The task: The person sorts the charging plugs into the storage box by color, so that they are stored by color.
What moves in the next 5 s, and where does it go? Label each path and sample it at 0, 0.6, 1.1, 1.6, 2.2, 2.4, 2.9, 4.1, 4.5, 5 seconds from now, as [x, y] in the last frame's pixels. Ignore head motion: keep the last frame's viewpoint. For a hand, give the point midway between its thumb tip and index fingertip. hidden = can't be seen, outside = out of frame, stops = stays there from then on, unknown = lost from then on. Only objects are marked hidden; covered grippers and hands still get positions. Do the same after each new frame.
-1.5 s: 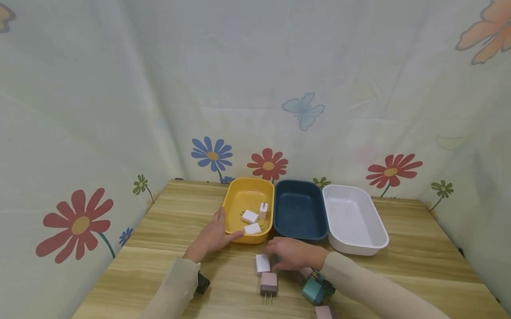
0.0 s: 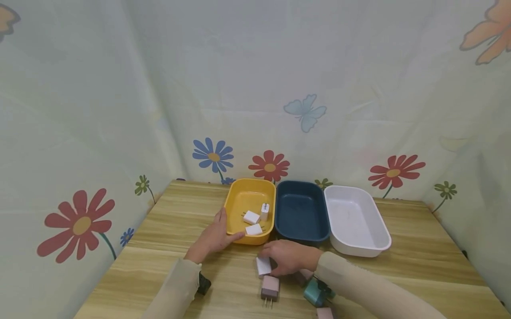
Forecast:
white charging plug: [263, 265] [265, 263] [268, 254] [270, 244] [270, 233] [270, 230] [266, 224] [256, 219] [252, 219] [249, 219]
right hand: [259, 264] [259, 260] [263, 251] [265, 242] [265, 231] [265, 228] [260, 222] [251, 219] [248, 218] [243, 218]

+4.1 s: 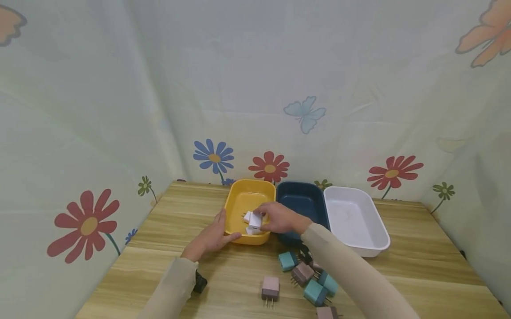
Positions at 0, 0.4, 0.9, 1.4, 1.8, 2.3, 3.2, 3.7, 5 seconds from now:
white charging plug: [255, 220] [252, 220] [248, 220] [245, 221] [233, 228] stops
left hand: [228, 219] [228, 218] [228, 218] [228, 219] [228, 219] [228, 219] [229, 217] [246, 218] [272, 278]
right hand: [251, 220] [248, 218] [244, 219] [241, 219] [241, 218] [252, 213] [274, 210] [296, 213] [311, 222]

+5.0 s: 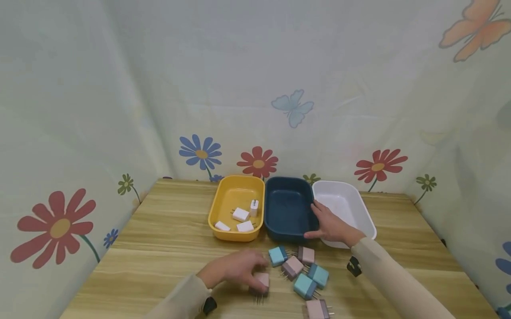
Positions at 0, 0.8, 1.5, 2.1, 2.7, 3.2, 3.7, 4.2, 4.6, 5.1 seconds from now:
pink charging plug: [262, 282] [261, 283] [261, 276] [264, 236] [269, 221] [272, 216] [276, 211] [277, 209] stops
left hand: [262, 275] [260, 282] [260, 276] [264, 239] [268, 224] [270, 218] [274, 211] [275, 209] stops

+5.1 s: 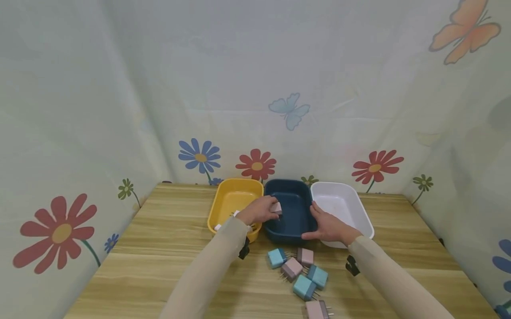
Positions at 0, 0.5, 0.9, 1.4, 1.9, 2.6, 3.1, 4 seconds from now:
left hand: [274, 209] [273, 208] [271, 201] [269, 208] [276, 225] [287, 259] [291, 265] [289, 267]

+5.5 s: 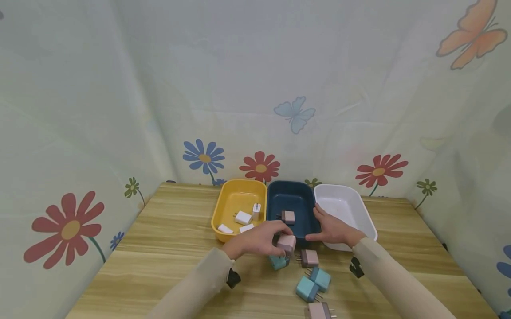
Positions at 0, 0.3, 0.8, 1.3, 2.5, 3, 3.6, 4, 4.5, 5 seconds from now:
pink charging plug: [287, 244] [285, 235] [283, 220] [283, 213] [281, 217] [281, 220] [281, 223] [279, 227] stops
left hand: [283, 242] [282, 233] [281, 220] [281, 213] [279, 216] [279, 220] [280, 221] [277, 218] [282, 229] [292, 255]

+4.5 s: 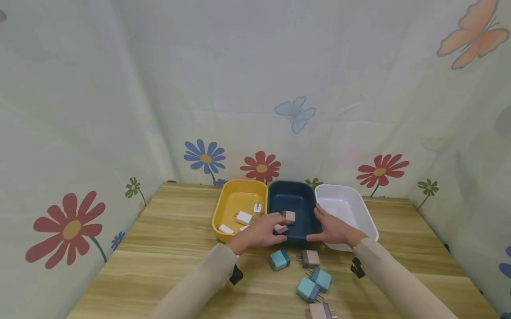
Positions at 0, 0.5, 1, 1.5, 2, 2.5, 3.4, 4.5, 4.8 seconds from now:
pink charging plug: [320, 311] [320, 311] [320, 311] [320, 311] [320, 311] [321, 311] [320, 311] [310, 294] [302, 280]
left hand: [283, 229] [294, 255] [308, 290] [313, 302] [316, 306] [318, 310] [317, 311] [306, 289] [300, 276]

